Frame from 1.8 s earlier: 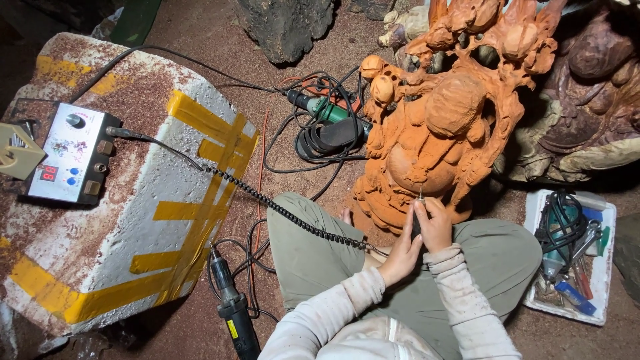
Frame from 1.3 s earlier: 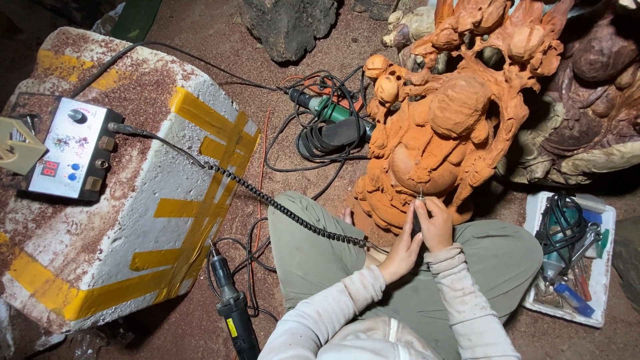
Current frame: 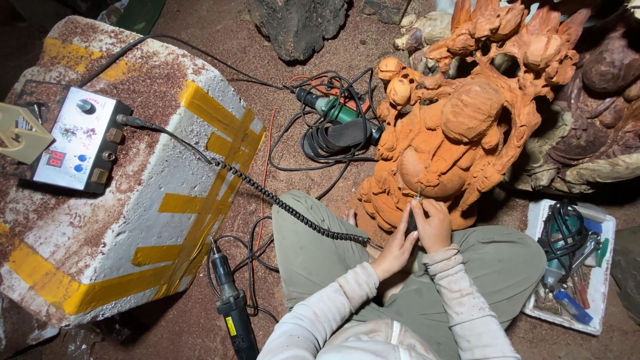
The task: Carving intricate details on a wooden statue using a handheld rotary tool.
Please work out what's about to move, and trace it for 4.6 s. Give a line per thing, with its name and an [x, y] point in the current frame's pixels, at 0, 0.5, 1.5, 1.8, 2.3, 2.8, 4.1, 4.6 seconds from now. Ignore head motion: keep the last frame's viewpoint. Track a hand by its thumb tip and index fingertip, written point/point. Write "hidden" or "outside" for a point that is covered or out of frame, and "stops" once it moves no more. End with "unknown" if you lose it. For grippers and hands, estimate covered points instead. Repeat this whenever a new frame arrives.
black rotary carving handpiece: [412, 225] [412, 224] [406, 221] [405, 222] [400, 236] [416, 230] [436, 221] [442, 220]
left hand: [417, 230]/[410, 200] [417, 229]/[410, 198] [409, 225]/[401, 195] [410, 227]/[401, 195] [400, 238]/[395, 214] [411, 244]/[415, 218] [442, 239]/[431, 200] [450, 239]/[436, 201]
right hand: [412, 202]/[413, 209] [413, 198]/[412, 205] [405, 197]/[408, 199] [405, 196]/[407, 200] [398, 214]/[397, 219] [422, 213]/[417, 217] [436, 192]/[430, 206] [440, 190]/[431, 205]

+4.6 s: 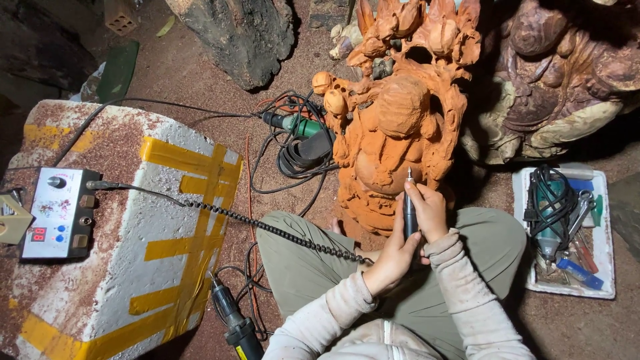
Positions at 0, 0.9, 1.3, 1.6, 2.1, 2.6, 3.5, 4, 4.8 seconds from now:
black rotary carving handpiece: [410, 212] [405, 217] [402, 217] [403, 217] [396, 222] [394, 220] [389, 223] [387, 221] [401, 227]
left hand: [417, 230]/[398, 195] [414, 231]/[405, 201] [407, 234]/[399, 203] [410, 231]/[402, 198] [402, 237]/[395, 207] [396, 239]/[393, 206] [391, 238]/[389, 209] [390, 239]/[389, 208] [402, 242]/[401, 224]
right hand: [404, 183]/[401, 199] [407, 187]/[403, 199] [402, 191]/[401, 203] [404, 191]/[399, 203] [401, 194]/[397, 205] [400, 196]/[398, 209] [397, 199]/[395, 212] [393, 200]/[389, 209] [402, 212]/[393, 219]

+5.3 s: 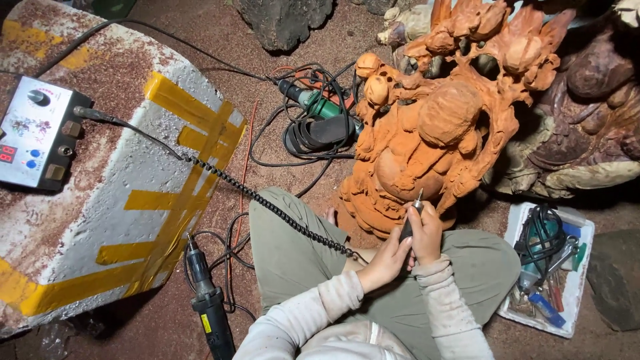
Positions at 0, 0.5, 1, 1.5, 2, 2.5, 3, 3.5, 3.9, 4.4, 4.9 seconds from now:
left hand: [409, 237]/[411, 241] [404, 236]/[408, 238] [408, 235]/[413, 233] [411, 233]/[416, 231] [414, 232]/[420, 231] [408, 234]/[414, 234] [407, 233]/[414, 225] stops

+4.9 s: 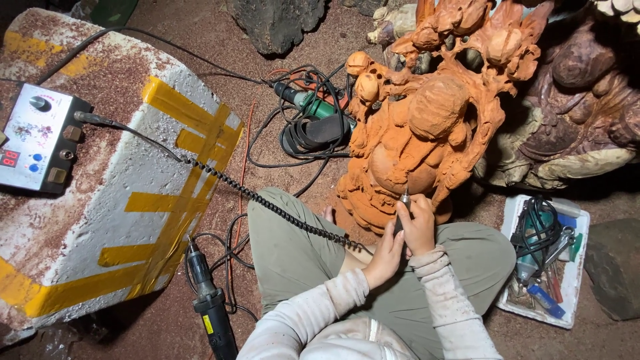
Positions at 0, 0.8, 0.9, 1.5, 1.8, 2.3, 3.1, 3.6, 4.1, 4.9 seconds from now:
black rotary carving handpiece: [400, 225] [404, 220] [407, 217] [413, 231] [387, 250] [359, 252] [347, 246] [385, 237] [385, 223] [366, 220]
left hand: [401, 231]/[406, 222] [405, 226]/[409, 226] [409, 224]/[412, 223] [414, 244]/[414, 239] [388, 261]/[391, 254] [359, 256]/[363, 256] [343, 242]/[353, 242] [385, 227]/[393, 224] [384, 215]/[394, 215] [362, 204]/[371, 212]
right hand: [397, 202]/[399, 219] [405, 195]/[402, 213] [410, 195]/[401, 209] [418, 209]/[408, 226] [392, 232]/[384, 242] [381, 232]/[382, 228] [352, 219]/[350, 218] [363, 204]/[374, 213] [365, 189]/[380, 208] [358, 183]/[373, 205]

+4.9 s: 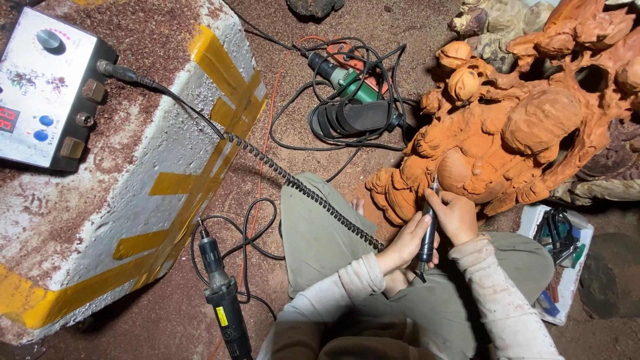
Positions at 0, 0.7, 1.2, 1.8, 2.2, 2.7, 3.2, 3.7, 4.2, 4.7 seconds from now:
black rotary carving handpiece: [428, 232] [426, 243] [410, 246] [418, 221] [420, 217] [420, 215] [419, 210] [411, 206] [408, 204] [405, 204]
left hand: [425, 215]/[433, 223] [425, 229]/[430, 238] [414, 250]/[409, 247] [432, 235]/[442, 216] [431, 226]/[437, 211] [426, 222]/[434, 208] [429, 217]/[434, 205] [420, 212]/[430, 200] [419, 210]/[422, 200] [412, 210]/[422, 199]
right hand: [426, 192]/[438, 216] [426, 203]/[433, 227] [428, 222]/[417, 232] [431, 213]/[413, 207] [436, 209]/[418, 205] [440, 205]/[417, 199] [437, 203]/[417, 201] [430, 201]/[411, 194] [425, 199]/[407, 194] [423, 198]/[402, 195]

